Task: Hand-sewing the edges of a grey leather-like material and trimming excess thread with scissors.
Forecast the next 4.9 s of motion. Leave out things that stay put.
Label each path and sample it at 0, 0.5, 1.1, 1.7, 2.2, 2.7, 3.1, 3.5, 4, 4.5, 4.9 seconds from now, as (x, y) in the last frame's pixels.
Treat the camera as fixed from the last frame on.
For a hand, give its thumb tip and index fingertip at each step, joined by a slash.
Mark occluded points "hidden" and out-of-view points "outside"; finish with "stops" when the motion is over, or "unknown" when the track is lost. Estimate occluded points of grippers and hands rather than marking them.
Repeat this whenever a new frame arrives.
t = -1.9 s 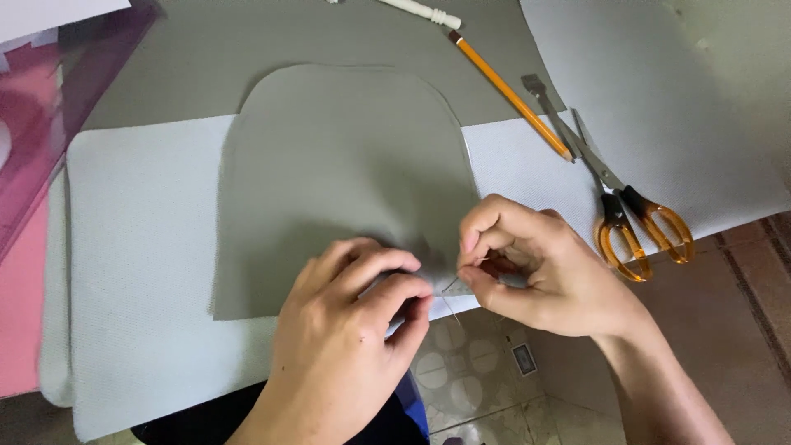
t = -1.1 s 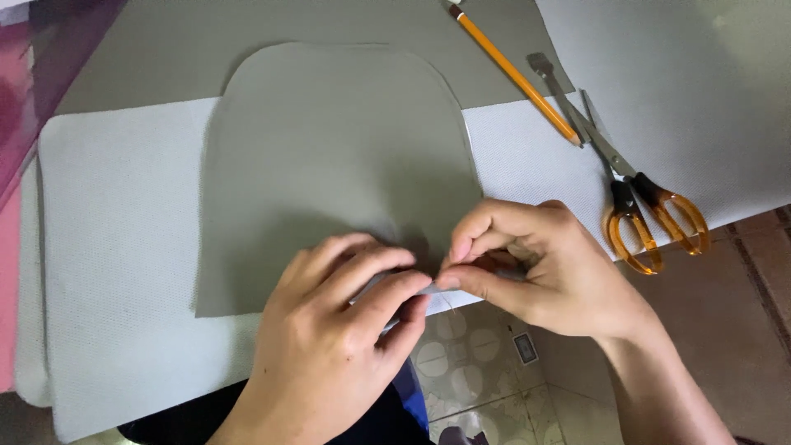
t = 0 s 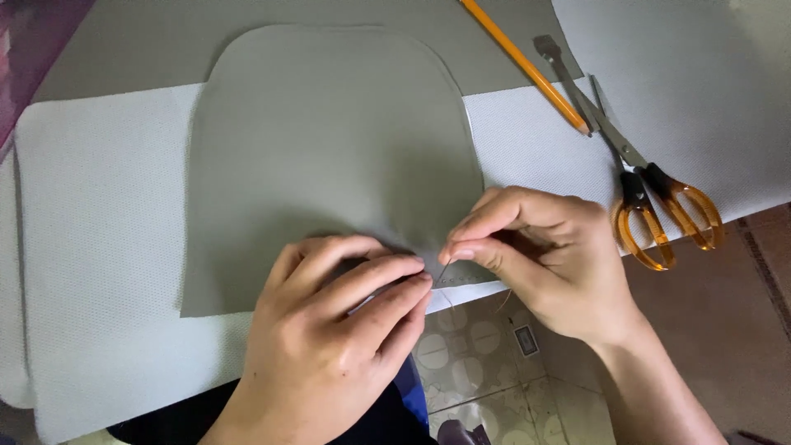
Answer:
grey rounded leather piece: (331, 166) (329, 166) (329, 166) (329, 164) (327, 164) (327, 165) (330, 164) (328, 165) (326, 164) (326, 164) (313, 173)
sewing needle with thread: (442, 269) (442, 272) (442, 270) (442, 271) (440, 273) (440, 274) (434, 261) (436, 253) (435, 261) (433, 269) (436, 251)
left hand: (422, 276)/(423, 286) (423, 278)/(422, 284) (420, 278)/(420, 283) (422, 277)/(418, 284) (419, 276)/(417, 287) (421, 277)/(416, 285) (426, 278)/(417, 281) (401, 277)/(417, 272) (403, 271)/(413, 280) (401, 274)/(414, 272) (408, 280)/(407, 291)
right hand: (456, 250)/(458, 249) (458, 249)/(461, 248) (457, 250)/(462, 251) (460, 251)/(461, 250) (461, 252)/(462, 252) (459, 260)/(445, 250) (468, 241)/(439, 240) (492, 226)/(444, 242) (515, 237)/(457, 237) (463, 268)/(439, 259) (461, 250)/(431, 237)

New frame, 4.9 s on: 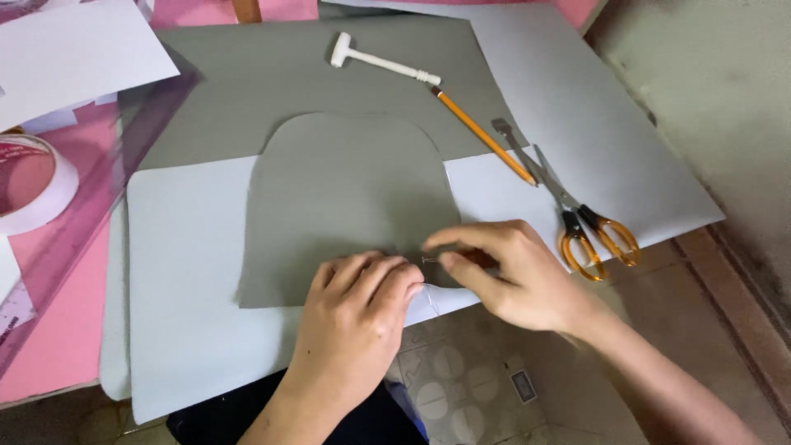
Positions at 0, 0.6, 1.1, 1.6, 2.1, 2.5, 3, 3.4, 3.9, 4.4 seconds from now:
sewing needle with thread: (430, 260) (471, 223) (504, 285) (512, 284) (437, 283) (425, 279) stops
left hand: (412, 277)/(412, 282) (408, 290)/(406, 302) (416, 285)/(408, 290) (415, 281)/(414, 270) (412, 260)/(408, 267) (409, 262)/(407, 268) (406, 262)/(404, 268) (406, 262)/(404, 268) (408, 272)/(406, 266) (401, 284)/(410, 282)
right hand: (447, 257)/(426, 252) (482, 220)/(475, 234) (528, 285)/(517, 274) (519, 299)/(523, 289) (445, 299)/(431, 320) (435, 292)/(420, 316) (432, 296)/(413, 288) (432, 299)/(412, 285) (434, 294)/(414, 289) (421, 298)/(412, 289)

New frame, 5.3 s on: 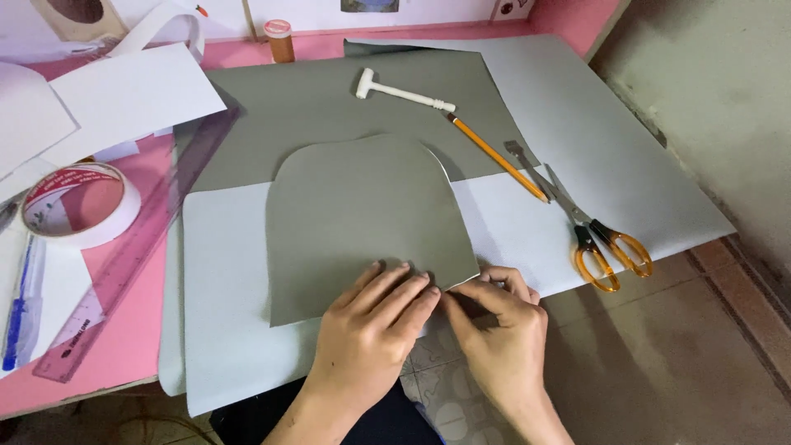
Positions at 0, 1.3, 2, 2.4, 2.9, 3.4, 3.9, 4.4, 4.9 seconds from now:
orange-handled scissors: (588, 227) (588, 227) (654, 232) (545, 293) (537, 299) (533, 331) (580, 338) (572, 235) (572, 235)
sewing needle with thread: (436, 282) (440, 268) (440, 268) (440, 268) (440, 268) (440, 268) (440, 268) (441, 250) outside
left hand: (419, 298)/(433, 291) (410, 320)/(411, 318) (402, 314)/(429, 306) (404, 314)/(427, 302) (405, 314)/(427, 302) (410, 314)/(428, 302) (440, 288)/(449, 293) (430, 268)/(431, 281) outside
right hand: (445, 299)/(450, 286) (500, 287)/(459, 276) (674, 258)/(655, 232) (587, 323)/(584, 334) (597, 310)/(552, 289) (557, 361)/(523, 353) (578, 368)/(547, 314) (526, 280)/(504, 242) (495, 309)/(455, 291)

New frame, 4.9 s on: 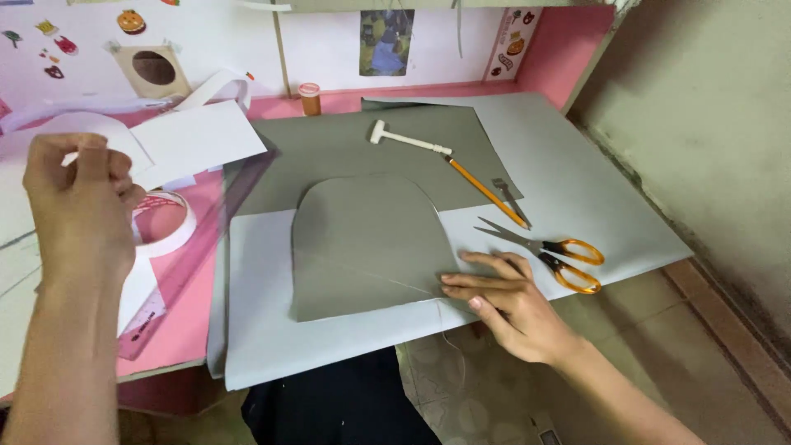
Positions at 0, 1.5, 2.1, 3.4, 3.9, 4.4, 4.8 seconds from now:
sewing needle with thread: (82, 148) (416, 249) (192, 166) (483, 278) (685, 201) (539, 209) (449, 255)
left hand: (101, 159)/(92, 149) (429, 289)/(423, 287) (214, 193)/(213, 199) (491, 352)/(503, 322) (478, 413)/(501, 407) (427, 304)/(414, 273) (465, 336)/(454, 344)
right hand: (472, 299)/(444, 290) (469, 296)/(443, 290) (480, 294)/(443, 291) (492, 276)/(472, 276) (669, 214)/(666, 211) (559, 218)/(544, 216) (458, 251)/(443, 248)

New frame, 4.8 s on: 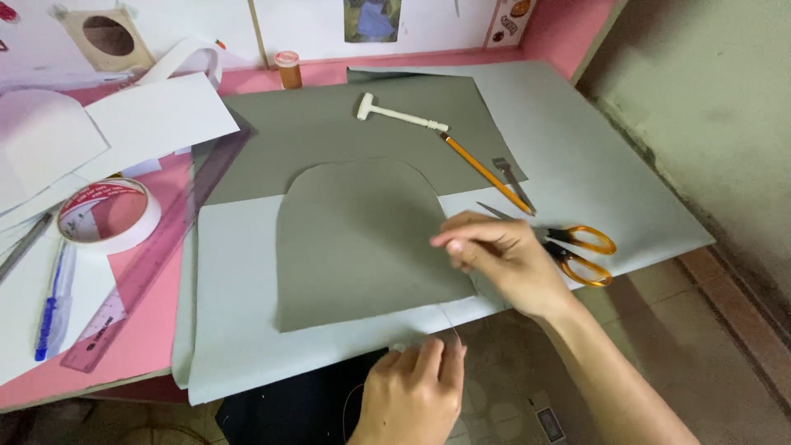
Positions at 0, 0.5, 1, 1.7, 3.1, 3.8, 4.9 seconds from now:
sewing needle with thread: (442, 251) (439, 295) (434, 296) (426, 288) (439, 299) (441, 306) (441, 306)
left hand: (460, 343)/(448, 351) (433, 355)/(437, 359) (438, 351)/(440, 352) (419, 297)/(418, 293) (410, 290)/(417, 295) (406, 293)/(408, 318) (430, 306)/(433, 280)
right hand: (452, 248)/(435, 243) (435, 281)/(426, 283) (433, 283)/(424, 283) (445, 281)/(426, 271) (463, 284)/(448, 290) (432, 357)/(447, 354) (575, 265)/(557, 227)

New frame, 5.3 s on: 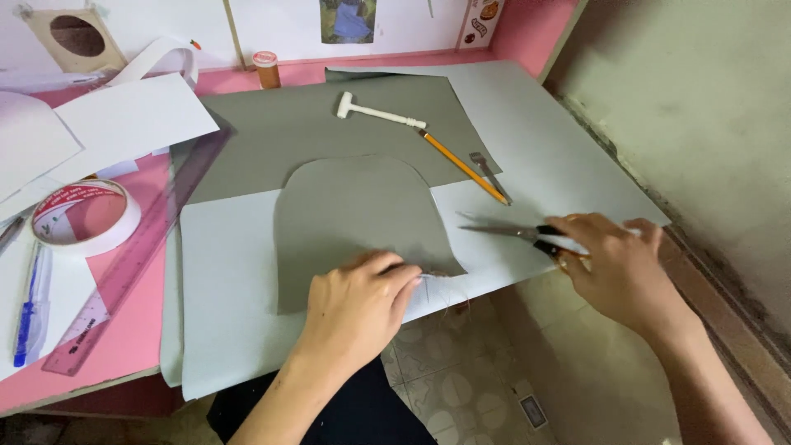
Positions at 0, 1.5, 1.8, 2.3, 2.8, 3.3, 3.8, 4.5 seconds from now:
grey rounded leather piece: (360, 224) (346, 202) (344, 201) (347, 199) (349, 197) (349, 206) (342, 191) (324, 197)
orange-handled scissors: (539, 236) (466, 297) (460, 292) (465, 292) (551, 225) (610, 245) stops
sewing needle with thread: (428, 289) hidden hidden hidden hidden hidden (397, 235) (379, 223)
left hand: (410, 275)/(410, 282) (397, 243)/(406, 255) (400, 243)/(406, 252) (400, 237)/(408, 228) (401, 238)/(413, 224) (410, 237)/(414, 237) (384, 213)/(385, 219) (377, 212)/(390, 221)
right hand: (561, 257)/(548, 223) (486, 331)/(477, 288) (482, 324)/(478, 286) (493, 311)/(459, 303) (554, 257)/(566, 230) (478, 245)/(473, 191) (442, 238)/(420, 229) (450, 271)/(432, 225)

